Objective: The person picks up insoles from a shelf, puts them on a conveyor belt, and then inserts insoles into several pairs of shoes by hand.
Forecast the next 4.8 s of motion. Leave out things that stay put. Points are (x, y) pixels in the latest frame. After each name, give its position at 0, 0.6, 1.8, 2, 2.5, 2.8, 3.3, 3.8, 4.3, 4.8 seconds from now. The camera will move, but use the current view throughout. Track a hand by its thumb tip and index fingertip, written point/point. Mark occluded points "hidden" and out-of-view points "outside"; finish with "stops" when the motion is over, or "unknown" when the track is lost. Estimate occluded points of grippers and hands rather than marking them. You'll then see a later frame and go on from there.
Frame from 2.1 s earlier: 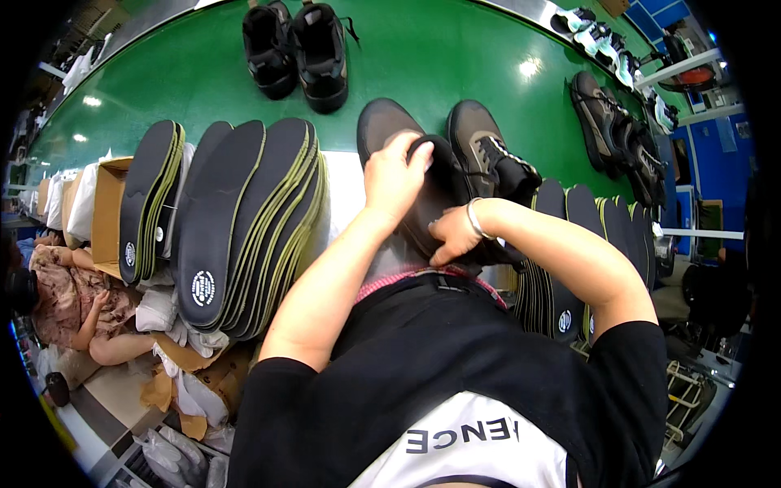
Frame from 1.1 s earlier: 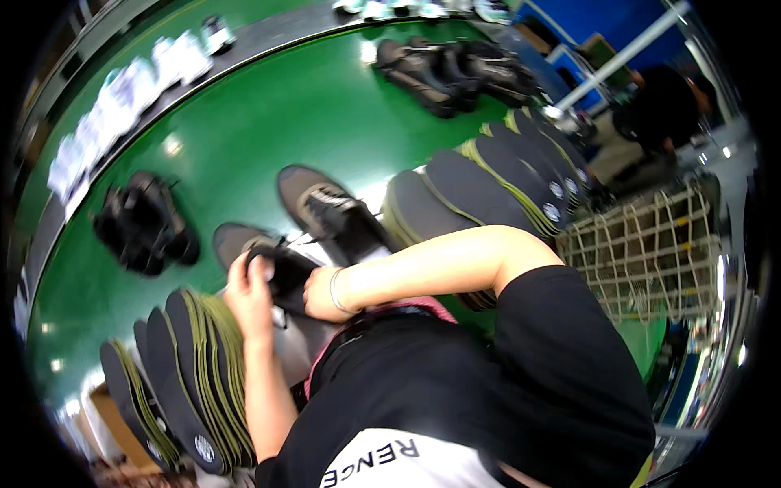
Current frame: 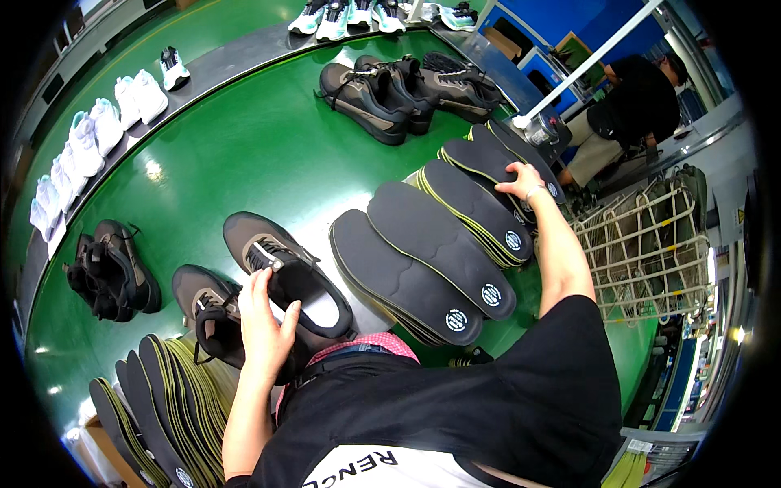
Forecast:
black insole with green underside: (488, 165) (311, 257) (373, 320) (344, 302) (327, 302) (310, 290) (320, 304) hidden hidden hidden
left hand: (293, 306)/(264, 270) (324, 304)/(305, 255) (279, 248)/(274, 245) (276, 252)/(273, 248) (276, 254)/(274, 251) (270, 258)/(269, 253) (266, 261)/(265, 254) (274, 258)/(272, 249) stops
right hand: (500, 189)/(509, 170) (403, 283)/(394, 245) (344, 313)/(362, 313) (319, 305)/(327, 289) (341, 316)/(355, 308) (314, 302)/(318, 294) (321, 308)/(321, 297) (337, 319)/(337, 309) (323, 331)/(314, 299) (329, 338)/(320, 304)

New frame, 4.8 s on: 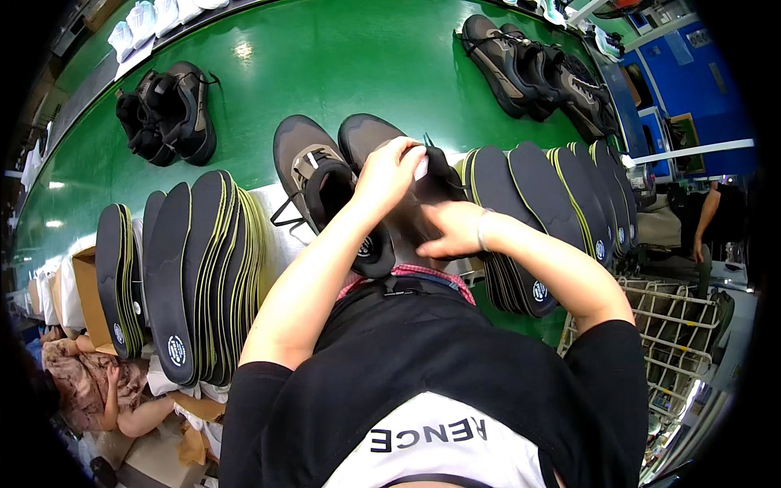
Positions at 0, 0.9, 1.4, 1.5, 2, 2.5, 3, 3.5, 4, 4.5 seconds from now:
brown and black left shoe: (320, 183) (253, 79) (239, 86) stops
brown and black right shoe: (403, 181) (318, 91) (288, 74) stops
black insole with green underside: hidden (339, 93) (308, 69) (308, 69) hidden hidden hidden hidden hidden hidden
brown and black left shoe: (497, 66) (497, 66) (496, 72) (502, 71) (332, 132) (322, 227) (292, 217) (331, 218) (341, 235) (338, 236)
brown and black right shoe: (527, 68) (527, 68) (532, 62) (533, 63) (435, 118) (408, 217) stops
black insole with green underside: hidden hidden hidden hidden hidden hidden hidden (595, 205) (585, 191) (430, 295)
left hand: (421, 152)/(413, 144) (302, 73)/(284, 37) (363, 160)/(345, 133) (364, 159)/(347, 134) (331, 182)/(294, 139) (320, 264)/(316, 244) (303, 251)/(281, 220) (340, 255)/(301, 229) (358, 250)/(361, 217) (342, 198)/(335, 188)
right hand: (429, 253)/(428, 218) (492, 96)/(493, 81) (518, 106)/(531, 96) (520, 90)/(529, 86) (402, 186)/(420, 167) (351, 316)/(358, 299) (474, 356)/(468, 338) (590, 231)/(595, 217) (588, 208)/(599, 202) (478, 317)/(482, 305)

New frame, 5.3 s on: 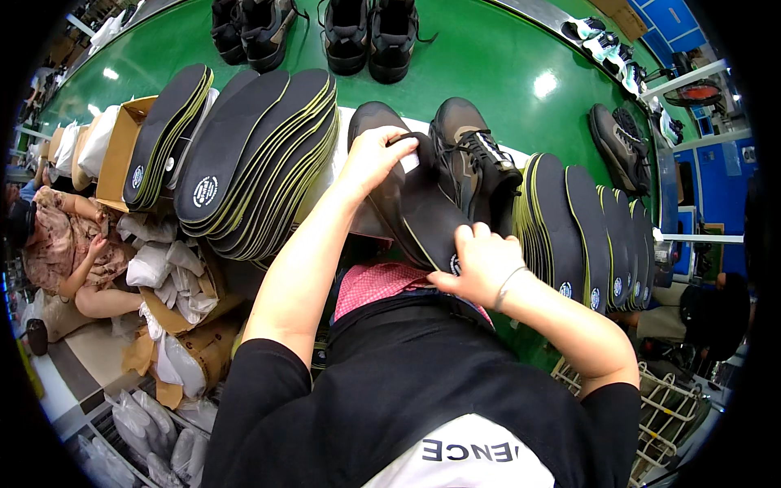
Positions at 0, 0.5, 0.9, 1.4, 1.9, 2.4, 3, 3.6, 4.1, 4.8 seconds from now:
brown and black left shoe: (399, 183) (399, 184) (400, 189) (401, 195) (396, 187) (401, 176) (408, 181) (412, 184) (411, 181) (405, 162)
brown and black right shoe: (476, 167) (476, 167) (476, 167) (476, 167) (476, 167) (476, 167) (476, 167) (476, 167) (476, 167) (479, 183)
black insole with green underside: (437, 226) (430, 221) (429, 219) (439, 243) (633, 186) (612, 233) hidden hidden hidden hidden
right hand: (438, 275)/(463, 242) (444, 251)/(455, 250) (443, 248)/(454, 249) (448, 258)/(458, 259) (673, 281)/(661, 268) (605, 280)/(617, 268) (564, 196)/(568, 171) (438, 147)/(441, 150) (466, 134)/(463, 126) (500, 152)/(488, 157)

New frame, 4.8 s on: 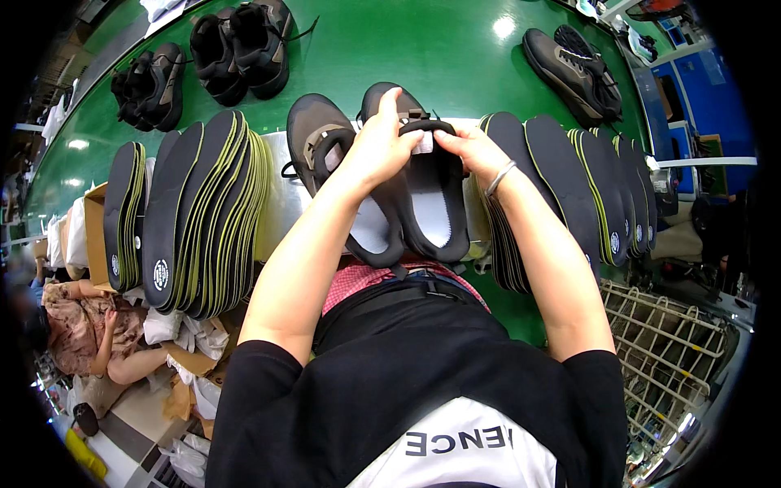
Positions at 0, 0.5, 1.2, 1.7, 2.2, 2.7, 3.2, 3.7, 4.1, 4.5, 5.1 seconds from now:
brown and black right shoe: (265, 46) (265, 46) (265, 46) (265, 46) (251, 46) (254, 52) (248, 50) (244, 52) (240, 56) (228, 54) (228, 54)
brown and black right shoe: (417, 173) (417, 170) (418, 168) (413, 156) (410, 155) (417, 154) (419, 153) (417, 149) (405, 151) (404, 155) (412, 161)
left hand: (412, 136)/(392, 91) (414, 125)/(394, 94) (394, 185)/(377, 142) (301, 220)/(291, 169) (232, 26)/(226, 10) (239, 16)/(238, 22) (248, 18)/(245, 16) (247, 12)/(241, 17) (231, 21)/(226, 17) (261, 2)/outside (344, 154)/(348, 101)
right hand: (434, 131)/(425, 139) (430, 122)/(425, 135) (438, 158)/(437, 136) (444, 156)/(436, 132) (439, 166)/(443, 141) (442, 176)/(449, 148) (444, 178)/(452, 149) (444, 180)/(451, 151) (426, 179)/(430, 145) (415, 171)/(417, 140) (532, 201)/(548, 172)

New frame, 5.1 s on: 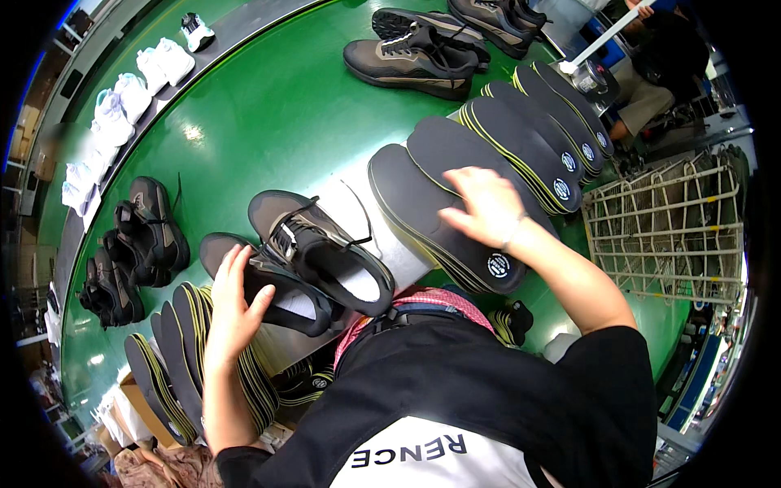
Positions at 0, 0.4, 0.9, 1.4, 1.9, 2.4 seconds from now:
left hand: (265, 288)/(241, 247) (277, 296)/(219, 297) (275, 289)/(230, 281) (273, 366)/(247, 362) (302, 416)/(292, 419) (309, 378)/(311, 398)
right hand: (445, 217)/(447, 178) (488, 205)/(499, 167) (499, 180)/(507, 153) (381, 273)/(368, 250) (301, 325)/(284, 304) (302, 301)/(285, 291)

